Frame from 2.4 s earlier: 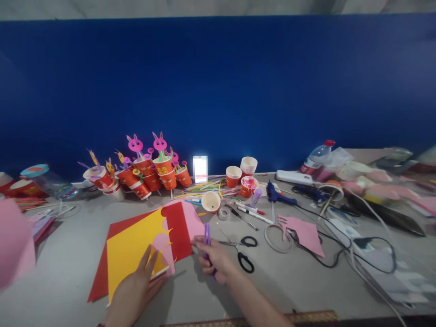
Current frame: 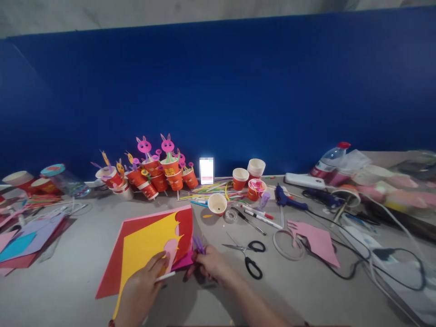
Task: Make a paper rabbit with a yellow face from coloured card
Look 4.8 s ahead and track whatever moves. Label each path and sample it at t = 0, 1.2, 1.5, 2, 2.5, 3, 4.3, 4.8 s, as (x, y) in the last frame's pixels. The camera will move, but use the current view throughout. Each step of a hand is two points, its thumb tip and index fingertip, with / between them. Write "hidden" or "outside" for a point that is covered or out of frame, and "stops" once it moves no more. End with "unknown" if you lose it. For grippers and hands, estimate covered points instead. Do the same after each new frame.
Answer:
purple paper strips: (200, 246) (223, 256) (214, 253) (214, 251) (214, 261) (214, 260) (213, 260) (208, 265)
white straw: (166, 276) (206, 244) (196, 237) (185, 251) (194, 249) (198, 245) (196, 244) (207, 246)
yellow card sheet: (146, 250) (138, 255) stops
left hand: (155, 273)/(168, 256) (222, 251)/(220, 250) (213, 240)/(209, 247) (204, 246)/(202, 250) (213, 247)/(216, 250) (215, 244)/(217, 254) (204, 238)/(211, 238) (207, 243)/(215, 245)
right hand: (193, 257)/(192, 259) (210, 261)/(210, 279) (217, 266)/(216, 268) (227, 256)/(227, 243) (216, 261)/(218, 275) (212, 261)/(214, 275) (210, 262)/(218, 271) (206, 267)/(209, 275)

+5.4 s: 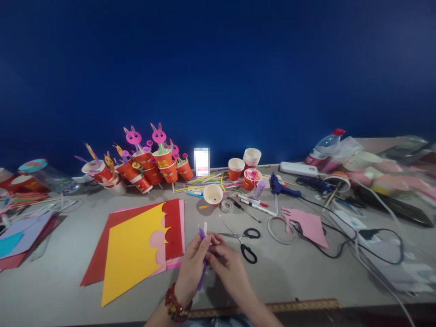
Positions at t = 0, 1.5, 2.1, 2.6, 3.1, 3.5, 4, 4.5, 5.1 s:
purple paper strips: (204, 255) (214, 270) (211, 265) (211, 263) (212, 264) (211, 264) (211, 268) (209, 267) (212, 269)
white straw: (205, 236) (212, 260) stops
left hand: (210, 236)/(217, 242) (221, 248)/(228, 254) (214, 245)/(221, 251) (215, 245)/(223, 253) (218, 246)/(223, 255) (216, 247)/(222, 255) (216, 245)/(223, 252) (216, 245)/(221, 255) (218, 247)/(222, 259)
right hand: (206, 253)/(204, 258) (208, 239)/(216, 242) (208, 236)/(212, 242) (209, 234)/(202, 235) (208, 235)/(209, 242) (207, 236)/(210, 243) (205, 238)/(213, 246) (204, 237)/(212, 247) (206, 240)/(214, 250)

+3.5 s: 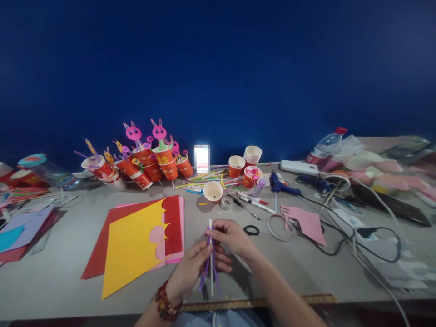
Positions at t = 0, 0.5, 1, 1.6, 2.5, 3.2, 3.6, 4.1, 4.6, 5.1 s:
purple paper strips: (211, 259) (210, 263) (208, 262) (211, 264) (208, 264) (198, 242) (199, 232) (203, 231) (204, 236) (196, 236)
white straw: (211, 257) (210, 256) (209, 257) (211, 256) (211, 249) (199, 238) (200, 226) (207, 225) (210, 230) (200, 229)
clear tape roll: (226, 202) (226, 202) (226, 202) (226, 202) hidden (225, 206) (223, 226) (221, 231) (221, 234) (225, 235)
left hand: (215, 242)/(221, 251) (216, 241)/(222, 248) (215, 241)/(220, 250) (218, 243)/(221, 255) (216, 243)/(218, 257) (205, 235)/(207, 246) (206, 229)/(208, 241) (206, 235)/(209, 230) (207, 237)/(210, 234) (202, 236)/(204, 240)
right hand: (206, 232)/(209, 239) (204, 234)/(213, 242) (203, 233)/(211, 243) (206, 235)/(213, 245) (212, 234)/(215, 244) (231, 212)/(228, 210) (227, 232)/(226, 230) (222, 239)/(224, 241) (219, 242)/(221, 242) (221, 239)/(223, 241)

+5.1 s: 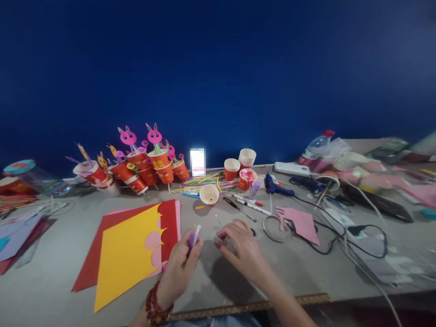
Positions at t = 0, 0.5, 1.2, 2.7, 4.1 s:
purple paper strips: (193, 241) (199, 239) (199, 238) (199, 248) (200, 256)
left hand: (199, 241)/(201, 244) (203, 239)/(204, 242) (206, 239)/(207, 240) (208, 248)/(206, 252) (206, 244)/(209, 251)
right hand: (218, 242)/(220, 244) (213, 246)/(215, 246) (216, 248)/(217, 248) (214, 253)/(215, 252) (216, 244)/(217, 250)

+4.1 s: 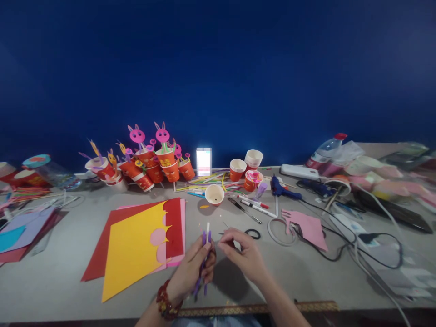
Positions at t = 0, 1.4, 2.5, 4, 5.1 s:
purple paper strips: (205, 254) (203, 241) (200, 242) (210, 248) (210, 244)

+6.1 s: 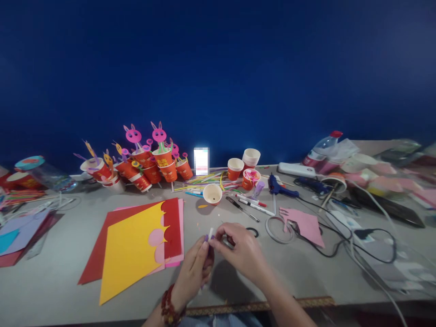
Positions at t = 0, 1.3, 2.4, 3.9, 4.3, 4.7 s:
white straw: (210, 236) (219, 247) (213, 237) (206, 241) (206, 248) (208, 236)
left hand: (208, 242)/(211, 250) (215, 251)/(216, 266) (211, 245)/(214, 254) (209, 242)/(213, 247) (209, 240)/(211, 241) (207, 240)/(209, 241)
right hand: (212, 240)/(217, 242) (218, 257)/(213, 249) (218, 241)/(216, 241) (216, 248)/(216, 236) (221, 239)/(227, 245) (218, 239)/(224, 245)

